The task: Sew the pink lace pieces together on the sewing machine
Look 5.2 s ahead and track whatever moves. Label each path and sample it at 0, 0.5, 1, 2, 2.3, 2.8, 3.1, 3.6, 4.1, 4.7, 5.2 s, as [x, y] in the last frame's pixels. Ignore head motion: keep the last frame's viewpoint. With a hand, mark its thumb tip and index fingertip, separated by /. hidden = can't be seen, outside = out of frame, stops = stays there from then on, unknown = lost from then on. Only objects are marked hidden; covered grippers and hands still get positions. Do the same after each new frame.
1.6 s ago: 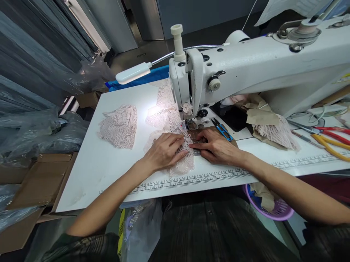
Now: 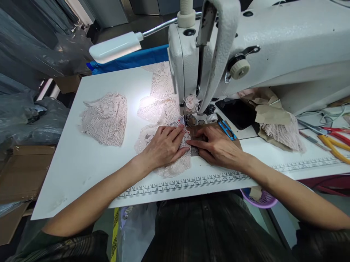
pink lace piece: [166, 149] [166, 145] [166, 144] [166, 146] [165, 145] [165, 145] [165, 144] [167, 140] [166, 138] [166, 131] [168, 133]
left hand: [188, 149]/[186, 134] [186, 144]/[185, 129] [186, 143]/[186, 128] [185, 144]/[185, 131] [186, 144]/[185, 130] [187, 144]/[186, 133] [186, 142]/[186, 131] [185, 134]/[185, 123] [185, 148]/[186, 135] [180, 136]/[179, 130] [183, 144]/[186, 144]
right hand: [199, 149]/[187, 143] [199, 146]/[187, 138] [198, 144]/[187, 137] [198, 145]/[185, 141] [198, 144]/[187, 139] [198, 145]/[187, 138] [197, 143]/[186, 136] [195, 136]/[187, 128] [206, 131]/[197, 128] [196, 150]/[185, 146] [203, 143]/[190, 140]

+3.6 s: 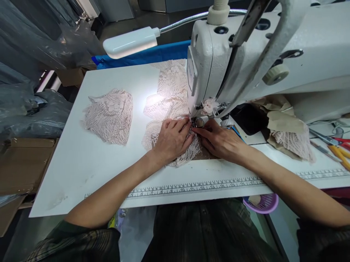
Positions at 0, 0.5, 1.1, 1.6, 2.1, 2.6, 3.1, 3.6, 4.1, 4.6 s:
pink lace piece: [173, 141] [174, 140] [174, 132] [176, 134] [176, 134] [175, 136] [175, 140] [174, 138] [173, 139] [171, 139]
blue thread snips: [235, 131] [235, 131] [235, 131] [235, 131] [235, 131] [235, 131] [234, 128] [224, 137] [208, 129] [205, 125]
left hand: [192, 136]/[192, 125] [193, 151]/[195, 138] [189, 138]/[188, 132] [191, 147]/[195, 146] [195, 151]/[194, 148] [194, 151]/[196, 150] [195, 153]/[197, 153] [195, 142]/[189, 135] [195, 139]/[189, 126] [195, 145]/[189, 126]
right hand: [202, 139]/[194, 130] [215, 134]/[206, 131] [203, 154]/[192, 148] [211, 146]/[198, 142] [210, 152]/[196, 150] [218, 147]/[203, 148] [227, 128]/[227, 123] [222, 139]/[221, 142] [198, 138]/[201, 138] [201, 132]/[200, 133]

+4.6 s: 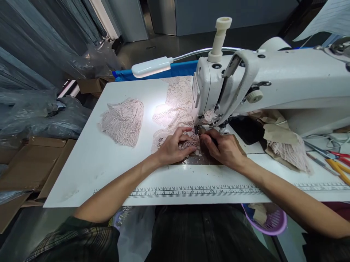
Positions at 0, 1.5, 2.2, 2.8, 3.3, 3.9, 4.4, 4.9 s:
pink lace piece: [176, 143] [178, 141] [178, 141] [177, 140] [175, 140] [175, 137] [175, 135] [174, 130]
blue thread snips: [207, 132] [234, 135] stops
left hand: [197, 149]/[193, 132] [196, 156]/[197, 155] [197, 160]/[198, 156] [198, 162]/[197, 151] [195, 153]/[198, 145] [194, 149]/[196, 139] [193, 147]/[196, 135] [191, 143]/[196, 134]
right hand: [203, 138]/[203, 140] [210, 152]/[197, 147] [209, 152]/[197, 146] [208, 149]/[197, 143] [205, 144]/[197, 135] [207, 145]/[197, 137] [208, 143]/[203, 136] [208, 135]/[206, 135]

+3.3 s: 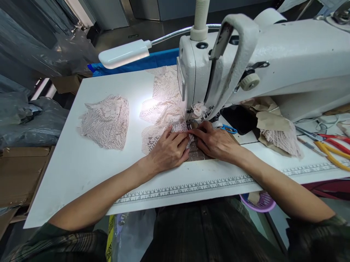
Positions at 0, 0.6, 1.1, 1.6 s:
pink lace piece: [166, 138] [165, 135] [165, 132] [164, 128]
left hand: [189, 150]/[191, 141] [187, 146]/[189, 135] [186, 144]/[188, 131] [184, 140]/[188, 129]
right hand: [198, 139]/[189, 131] [201, 140]/[189, 132] [201, 138]/[196, 131] [200, 130]/[198, 129]

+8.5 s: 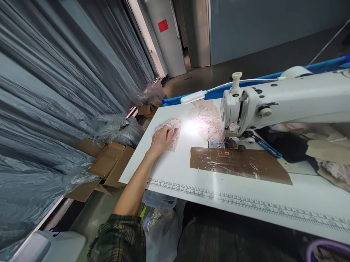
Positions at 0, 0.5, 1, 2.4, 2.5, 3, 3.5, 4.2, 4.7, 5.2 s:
pink lace piece: [213, 131] [213, 131] [213, 131] [213, 131] [213, 131] [213, 131] [213, 120] stops
pink lace piece: [172, 135] [220, 175] [220, 176] [211, 165] [212, 166] [214, 167] [211, 166] [210, 164] [208, 162] [209, 161]
left hand: [171, 133]/[172, 135] [226, 170]/[231, 170] [215, 159]/[213, 161] [189, 143]/[184, 131] [189, 141]/[182, 130] [215, 149]/[222, 146] [222, 134]/[222, 137] [225, 163]/[228, 156] [225, 167]/[228, 166] [225, 166]/[230, 165]

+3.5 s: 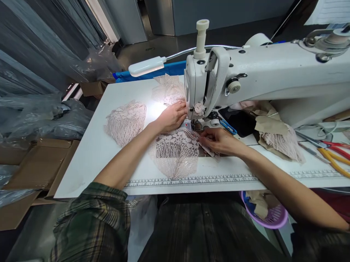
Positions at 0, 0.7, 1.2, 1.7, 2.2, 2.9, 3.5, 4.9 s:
left hand: [186, 116]/[186, 120] [190, 148]/[192, 141] [190, 151]/[193, 151] [190, 151]/[195, 149] [192, 152]/[195, 151] [188, 149]/[191, 151] [187, 148]/[190, 149] [188, 145]/[192, 137]
right hand: [199, 142]/[201, 143] [201, 147]/[200, 146] [204, 139]/[198, 137] [202, 142]/[193, 136] [203, 144]/[193, 138] [204, 140]/[195, 133] [204, 143]/[193, 138] [203, 149]/[192, 146]

